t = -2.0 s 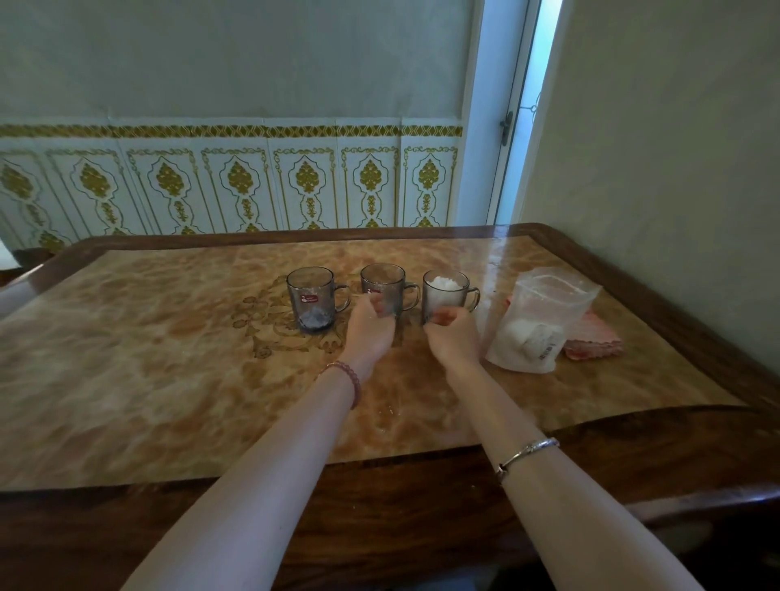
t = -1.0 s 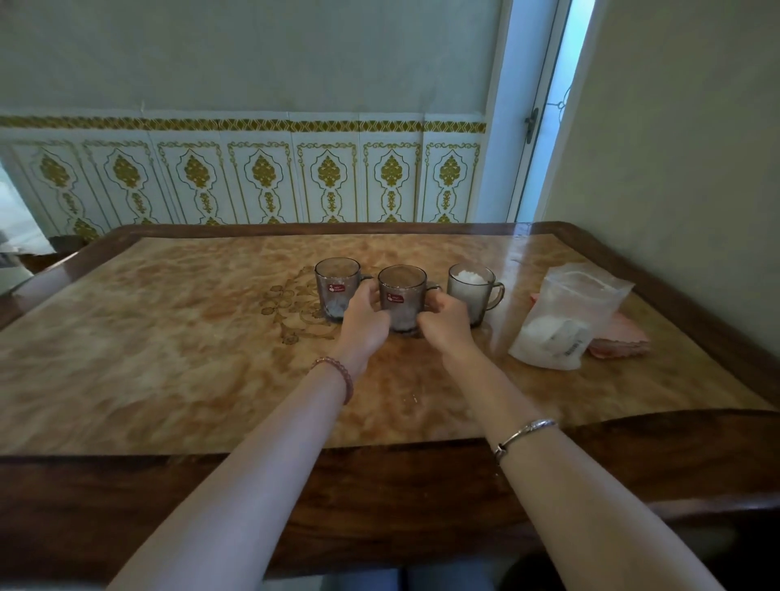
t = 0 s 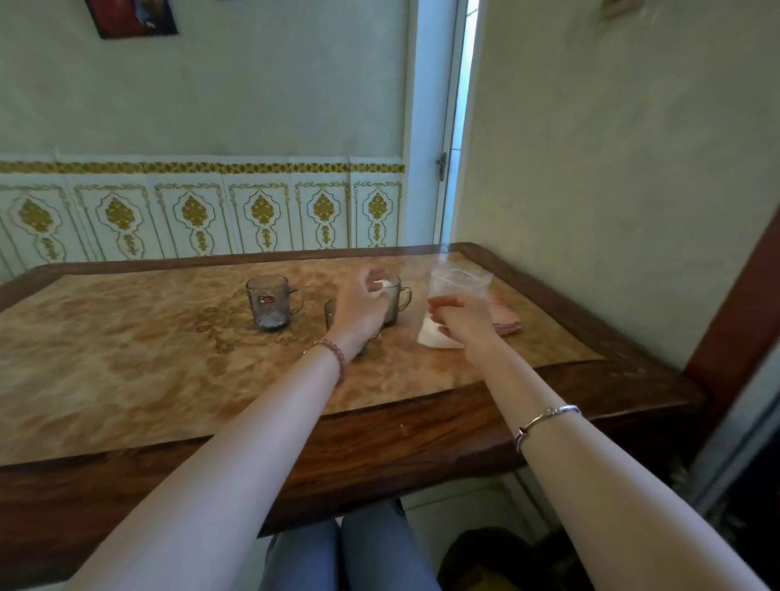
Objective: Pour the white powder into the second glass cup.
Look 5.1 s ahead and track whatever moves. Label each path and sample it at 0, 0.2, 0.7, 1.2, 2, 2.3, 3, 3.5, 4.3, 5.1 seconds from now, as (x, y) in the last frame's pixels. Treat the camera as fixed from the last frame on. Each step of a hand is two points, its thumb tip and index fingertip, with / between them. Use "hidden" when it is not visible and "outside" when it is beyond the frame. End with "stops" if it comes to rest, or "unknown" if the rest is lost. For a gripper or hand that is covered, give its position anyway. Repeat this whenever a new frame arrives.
clear plastic bag of white powder: (453, 302) (451, 306) (450, 308) (442, 307) (417, 297) (396, 284) (379, 268) (376, 267) stops
left hand: (386, 291)/(384, 265) (428, 291)/(419, 266) (453, 287)/(436, 269) (450, 273)/(435, 267) (427, 254)/(421, 253) (383, 252)/(379, 251) (342, 266)/(344, 268) (337, 278)/(340, 280) (332, 282)/(331, 281) (341, 287)/(340, 287)
right hand: (438, 316)/(427, 304) (471, 309)/(465, 297) (478, 283)/(481, 278) (458, 266)/(454, 265) (406, 327)/(407, 312) (402, 308)/(408, 299) (394, 261)/(394, 255) (384, 256)/(383, 246) (381, 254)/(389, 246) (376, 254)/(380, 250)

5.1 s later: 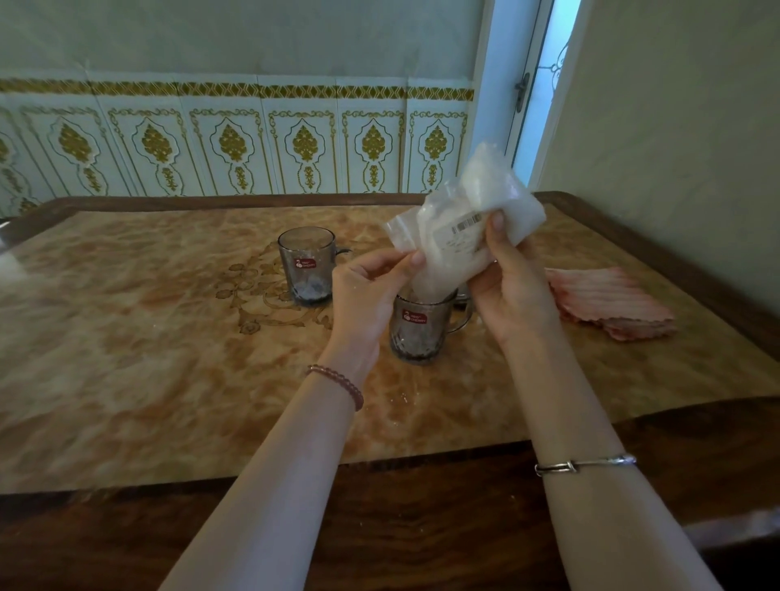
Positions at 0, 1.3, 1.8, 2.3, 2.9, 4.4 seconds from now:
right hand: (492, 204)/(480, 197) (506, 207)/(493, 192) (500, 205)/(483, 191) (493, 207)/(479, 193) (505, 204)/(494, 191) (570, 188)/(507, 179)

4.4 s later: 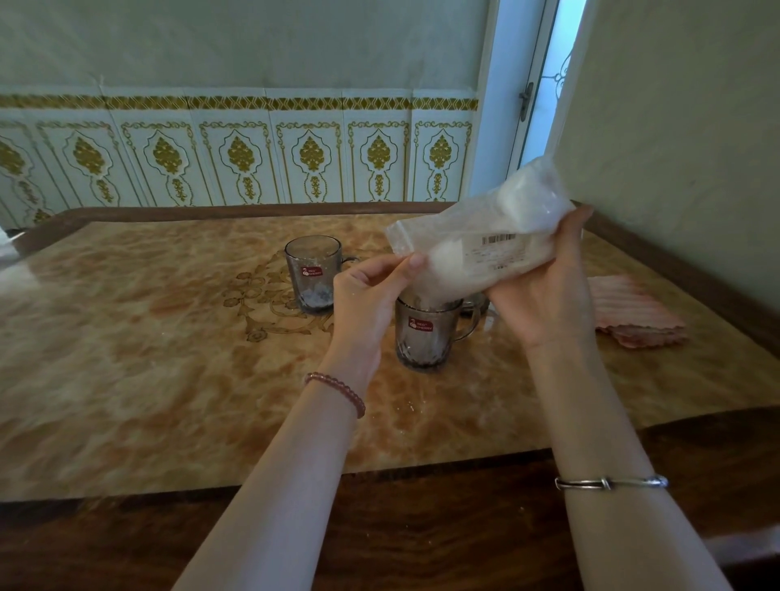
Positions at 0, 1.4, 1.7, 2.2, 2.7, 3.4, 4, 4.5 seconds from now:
clear plastic bag of white powder: (483, 238) (467, 233) (462, 239) (467, 223) stops
right hand: (575, 196)/(512, 187) (498, 216)/(483, 208) (490, 222)/(474, 207) (477, 237)/(496, 197) (477, 233)/(489, 198) (485, 229)/(507, 199) (476, 228)/(492, 200) (476, 229)/(491, 199)

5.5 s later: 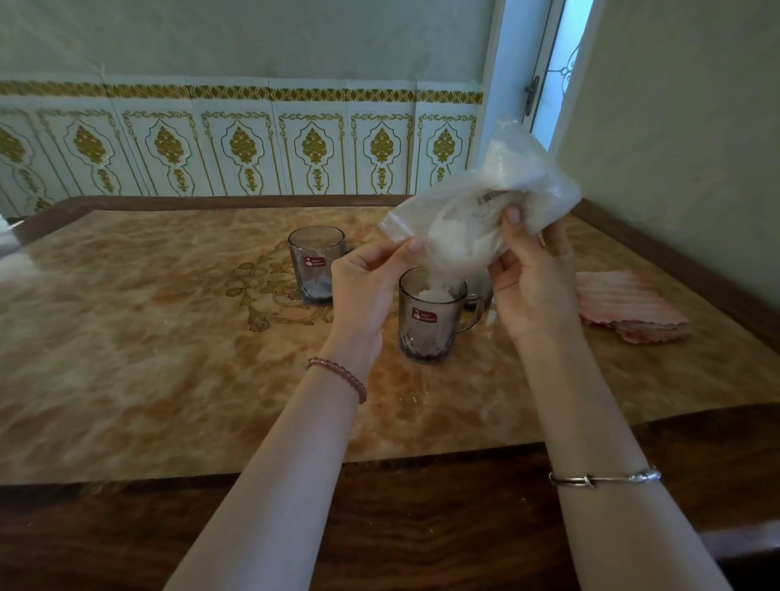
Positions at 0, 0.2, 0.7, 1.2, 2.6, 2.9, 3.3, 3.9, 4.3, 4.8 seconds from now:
left hand: (421, 243)/(418, 245) (423, 244)/(420, 244) (415, 237)/(414, 235) (407, 235)/(407, 238) (425, 238)/(425, 246) stops
right hand: (501, 211)/(518, 185) (489, 216)/(503, 187) (501, 211)/(516, 184) (507, 204)/(513, 178) (513, 202)/(508, 184) (515, 202)/(503, 185) (511, 203)/(506, 183) (511, 204)/(506, 186) (525, 200)/(513, 183) (521, 202)/(510, 186)

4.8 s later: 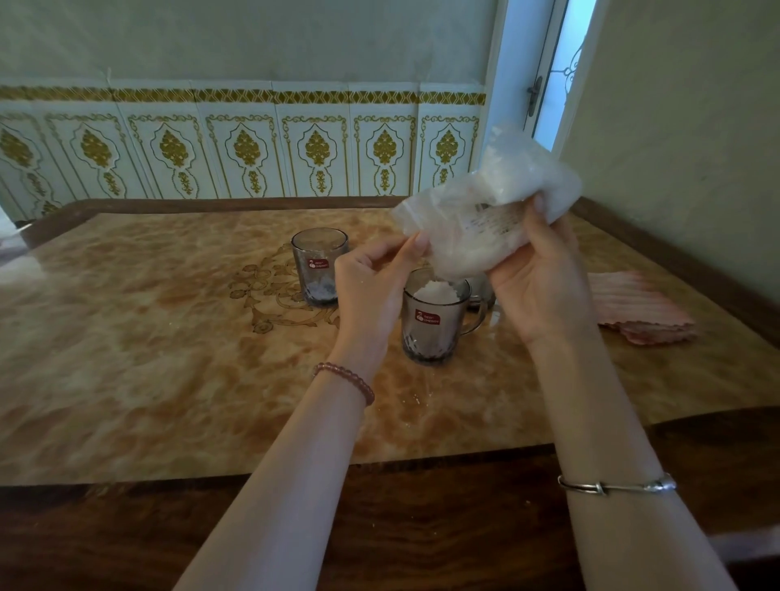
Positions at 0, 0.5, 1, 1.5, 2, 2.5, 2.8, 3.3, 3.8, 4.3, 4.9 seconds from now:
clear plastic bag of white powder: (489, 207) (489, 206) (490, 205) (497, 208) (499, 213) (503, 213) (515, 215) (561, 255) (554, 290) (545, 305) (546, 305)
left hand: (422, 237)/(424, 243) (428, 238)/(427, 243) (416, 230)/(419, 238) (415, 221)/(421, 223) (472, 267)/(443, 242) (455, 254)/(440, 250) (461, 246)/(452, 244) (523, 255)/(522, 248) (535, 269)/(530, 259) (533, 263)/(533, 254) (522, 254)/(523, 240)
right hand: (524, 204)/(513, 187) (524, 204)/(511, 187) (530, 200)/(516, 182) (537, 208)/(516, 191) (537, 219)/(512, 196) (539, 223)/(513, 203) (535, 231)/(515, 212) (557, 279)/(534, 277) (553, 327)/(522, 346) (577, 288)/(576, 258) (591, 259)/(588, 236)

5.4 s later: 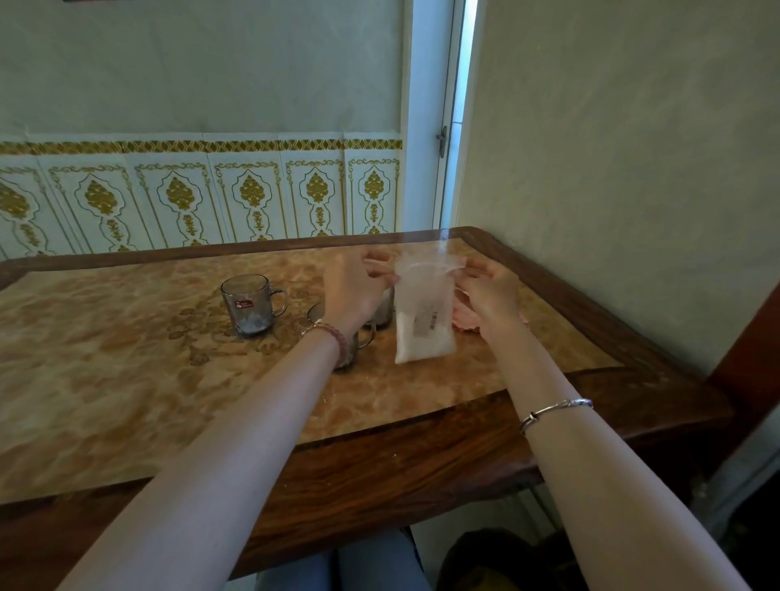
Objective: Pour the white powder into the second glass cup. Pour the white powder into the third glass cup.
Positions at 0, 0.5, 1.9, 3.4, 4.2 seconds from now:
smoky glass mug with red label: (336, 338) (336, 338) (321, 325) (316, 301) (316, 301)
smoky glass mug with red label: (247, 305) (247, 305) (247, 305) (246, 303) (285, 330)
clear plastic bag of white powder: (425, 306) (448, 309) stops
left hand: (398, 275)/(391, 261) (423, 279)/(419, 266) (292, 339)/(300, 314) (241, 317)/(222, 292) (262, 342)/(265, 322)
right hand: (455, 273)/(461, 259) (479, 284)/(486, 268) (342, 346)/(335, 324) (255, 324)/(253, 306) (298, 349)/(311, 320)

